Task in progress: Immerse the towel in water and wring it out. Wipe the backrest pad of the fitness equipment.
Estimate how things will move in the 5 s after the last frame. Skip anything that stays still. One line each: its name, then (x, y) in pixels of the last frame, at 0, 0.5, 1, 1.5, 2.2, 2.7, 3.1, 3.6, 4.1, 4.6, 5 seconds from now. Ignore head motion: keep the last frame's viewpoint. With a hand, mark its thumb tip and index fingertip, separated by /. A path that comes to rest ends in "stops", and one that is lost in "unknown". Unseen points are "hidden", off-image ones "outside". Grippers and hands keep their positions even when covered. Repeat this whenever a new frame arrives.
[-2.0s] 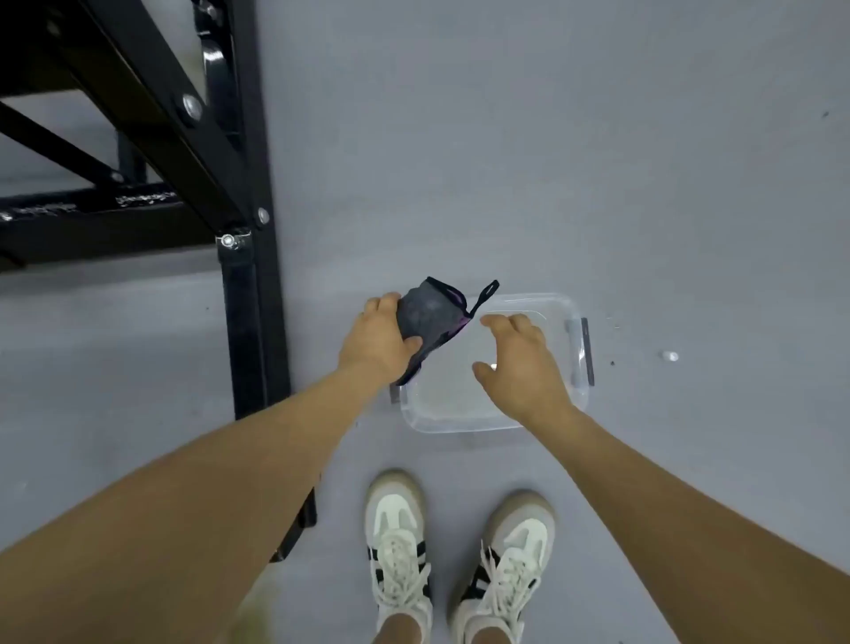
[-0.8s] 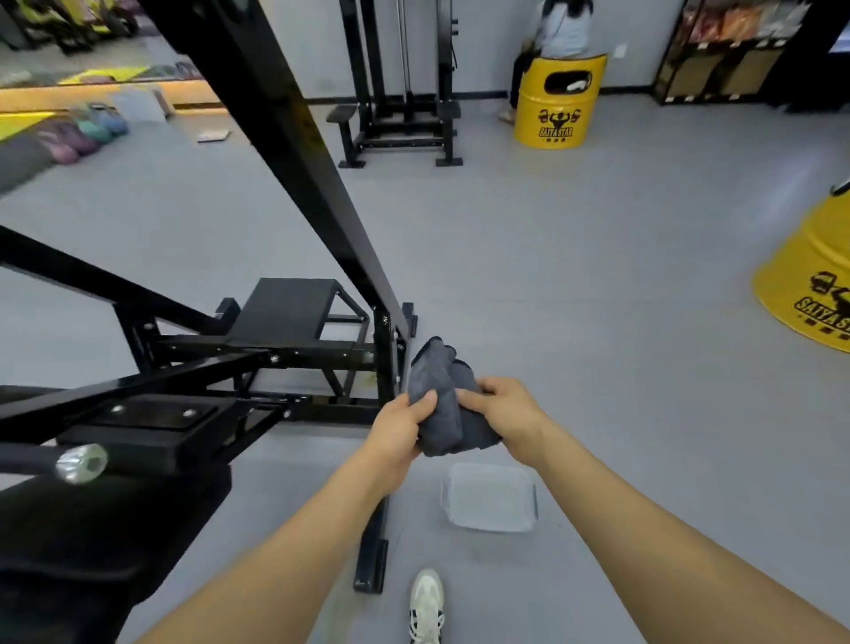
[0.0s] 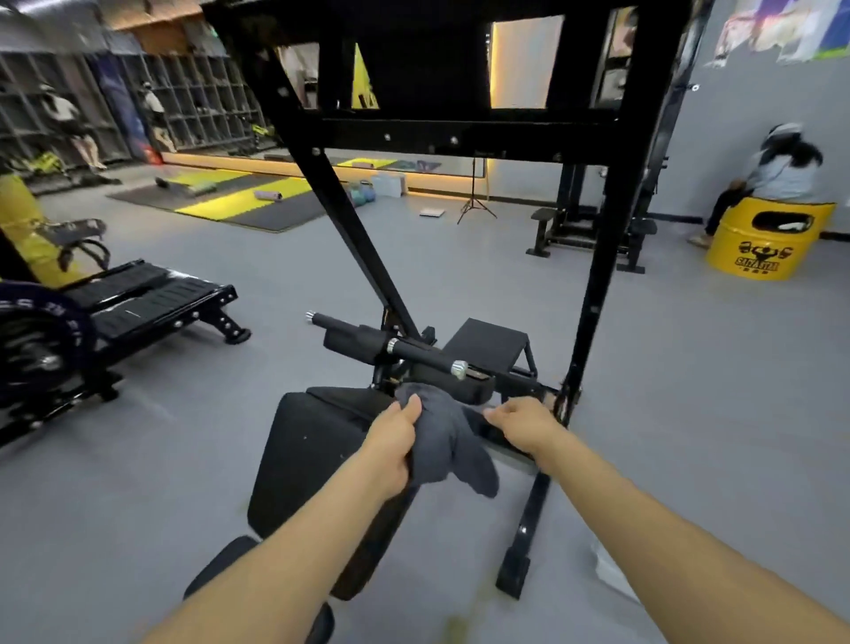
dark gray towel: (445, 436) (326, 439) (316, 444) (291, 411) (253, 430) (229, 463) (290, 448) (303, 431) (298, 423) (296, 416) (286, 399)
left hand: (417, 396)/(422, 399) (308, 397)/(311, 398) (313, 411)/(312, 392) (280, 406)/(294, 418) (230, 437)/(248, 435) (232, 450)/(237, 457) (290, 443)/(284, 442) (312, 428)/(289, 427) (307, 427)/(293, 420) (302, 418)/(289, 411) (295, 402)/(280, 396)
right hand: (484, 412)/(493, 428) (334, 414)/(329, 413) (305, 412)/(294, 423) (283, 405)/(303, 404) (242, 433)/(250, 432) (249, 463)/(240, 438) (320, 433)/(315, 418) (331, 436)/(326, 416) (326, 433)/(327, 415) stops

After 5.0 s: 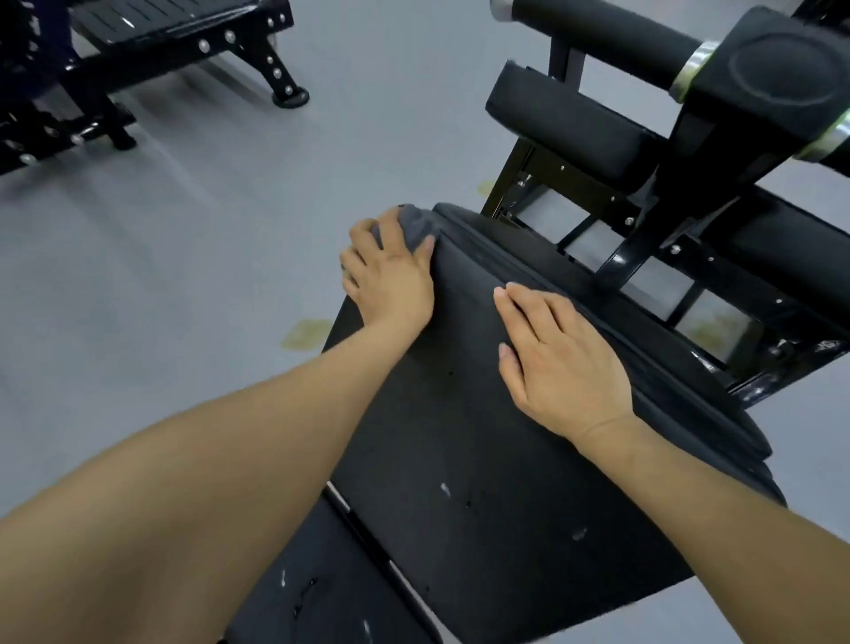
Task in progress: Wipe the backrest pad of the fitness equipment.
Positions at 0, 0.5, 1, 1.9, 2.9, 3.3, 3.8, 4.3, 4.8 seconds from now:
dark gray towel: (409, 228) (418, 242) (426, 243) (396, 274) (375, 289) (368, 354) (370, 354) (366, 338) (359, 337)
left hand: (428, 241)/(395, 218) (443, 252)/(412, 232) (445, 255)/(416, 230) (411, 279)/(379, 252) (389, 287)/(355, 274) (387, 364)/(361, 332) (380, 362)/(355, 346) (373, 349)/(354, 331) (371, 347)/(341, 335)

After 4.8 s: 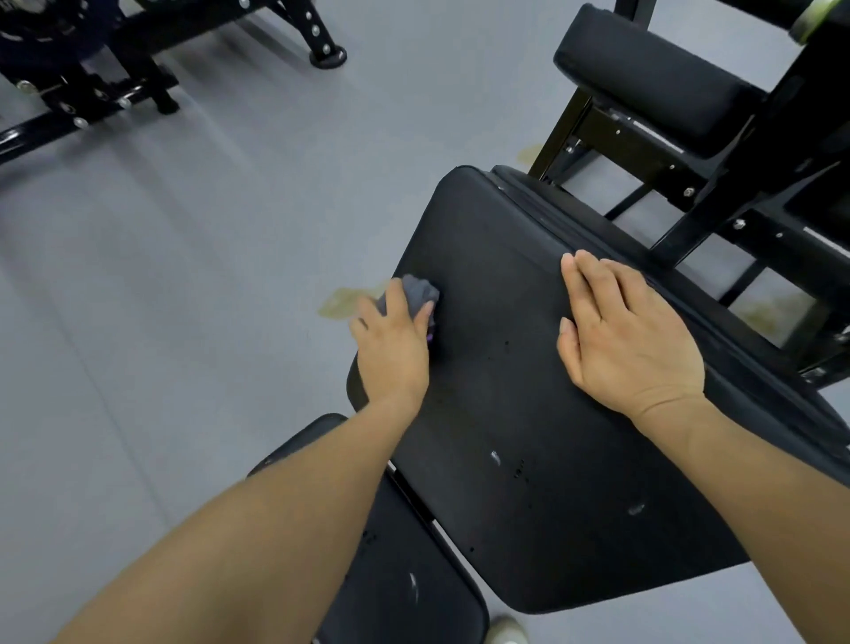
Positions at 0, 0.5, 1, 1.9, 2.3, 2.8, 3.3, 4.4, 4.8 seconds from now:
dark gray towel: (413, 297) (398, 329) (382, 341) (392, 305) (405, 350) (475, 349) (519, 300) (557, 238) (514, 166)
left hand: (426, 308)/(395, 295) (409, 332)/(376, 317) (390, 342)/(358, 328) (398, 310)/(369, 302) (412, 349)/(380, 336) (487, 359)/(457, 340) (531, 316)/(501, 296) (562, 254)/(526, 233) (522, 183)/(488, 161)
right hand: (569, 310)/(587, 250) (569, 312)/(586, 248) (566, 312)/(583, 248) (567, 313)/(581, 250) (567, 314)/(582, 251) (568, 314)/(583, 254) (570, 317)/(582, 258) (664, 378)/(687, 315) (663, 374)/(685, 313)

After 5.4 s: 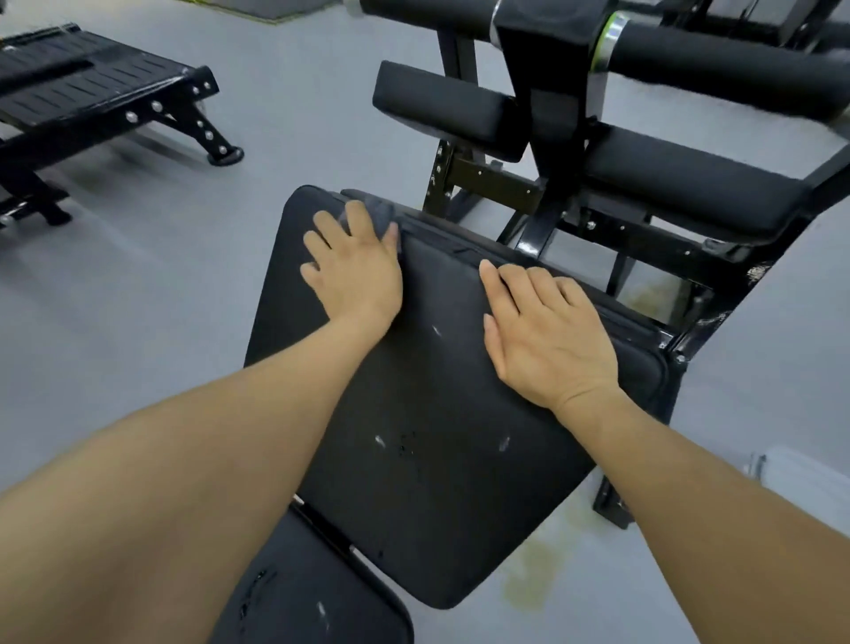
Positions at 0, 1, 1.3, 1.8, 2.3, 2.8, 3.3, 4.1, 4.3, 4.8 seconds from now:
dark gray towel: (373, 218) (385, 223) (444, 297) (432, 315) (407, 304) (365, 295) (343, 309) (370, 424) (326, 368) (356, 401)
left hand: (387, 225)/(346, 211) (403, 228)/(355, 205) (454, 315)/(416, 299) (438, 329)/(403, 315) (418, 323)/(383, 308) (378, 298)/(337, 289) (351, 303)/(309, 301) (390, 427)/(349, 419) (332, 362)/(290, 362) (363, 402)/(324, 392)

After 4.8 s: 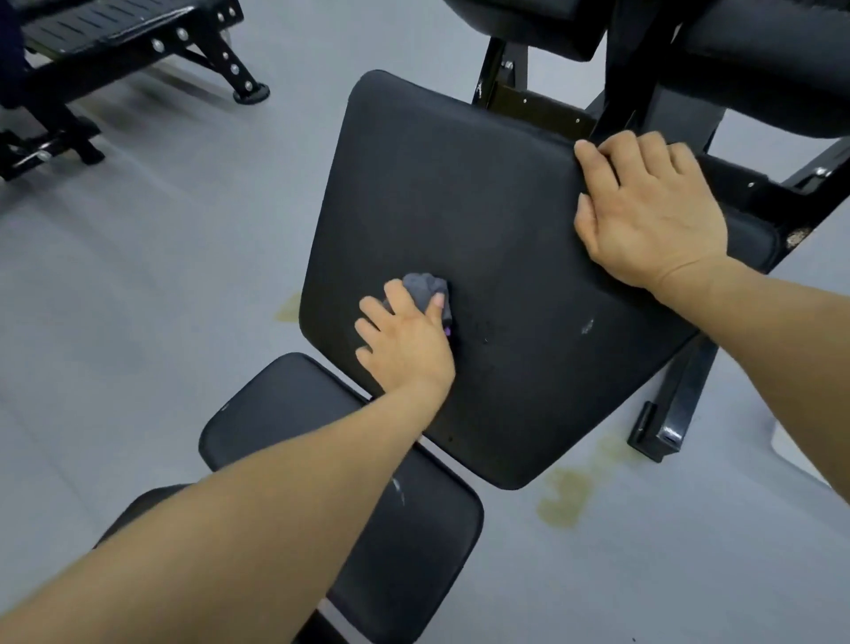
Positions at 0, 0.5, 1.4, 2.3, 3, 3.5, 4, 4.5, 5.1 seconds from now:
dark gray towel: (424, 296) (437, 350) (394, 378) (340, 340) (324, 321) (326, 316) (340, 310) (357, 311) (333, 347)
left hand: (432, 295)/(390, 288) (455, 378)/(415, 342) (301, 382)/(293, 368) stops
right hand: (584, 189)/(599, 132) (510, 317)/(520, 272) (389, 414)/(386, 354) (358, 355)/(339, 335) (348, 321)/(340, 323) (324, 329)/(323, 293) (358, 314)/(336, 295) (371, 328)/(356, 300) (340, 351)/(334, 347)

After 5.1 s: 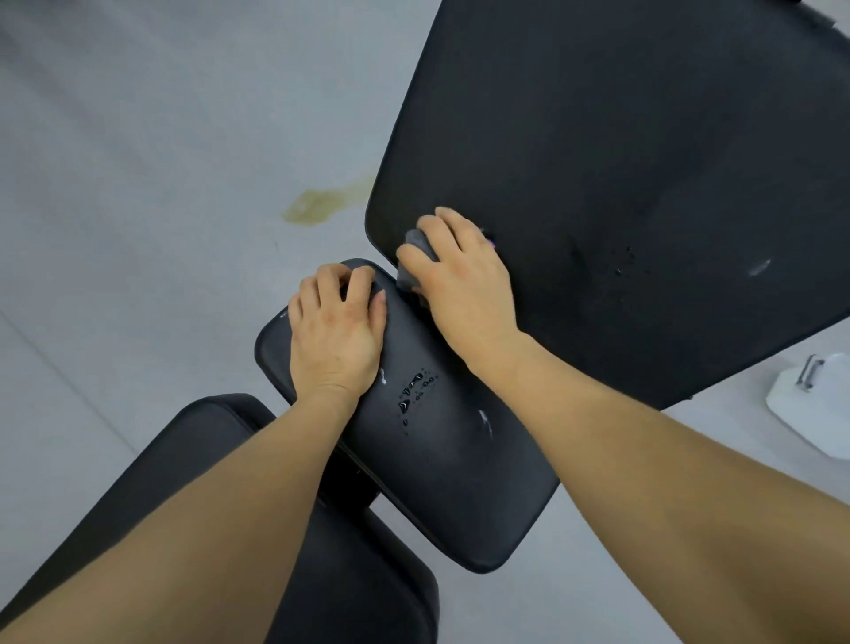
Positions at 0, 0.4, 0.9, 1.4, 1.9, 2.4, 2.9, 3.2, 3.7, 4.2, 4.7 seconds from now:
dark gray towel: (418, 258) (453, 278) (507, 313) (556, 304) (578, 301) (647, 272) (707, 260) (742, 70) outside (753, 43) outside
left hand: (374, 291)/(360, 284) (373, 291)/(360, 280) (372, 291)/(359, 281) (416, 295)/(422, 270) (472, 299)/(504, 238) (475, 306)/(506, 234) (531, 255)/(552, 185) (572, 200)/(610, 118) (575, 225)/(613, 118) (574, 230)/(613, 120) (602, 216)/(633, 120)
right hand: (431, 264)/(416, 258) (462, 293)/(447, 270) (513, 319)/(502, 296) (569, 321)/(562, 282) (608, 319)/(582, 275) (659, 298)/(658, 246) (707, 288)/(724, 226) (745, 103)/(765, 22) (755, 7)/outside (752, 71)/outside outside

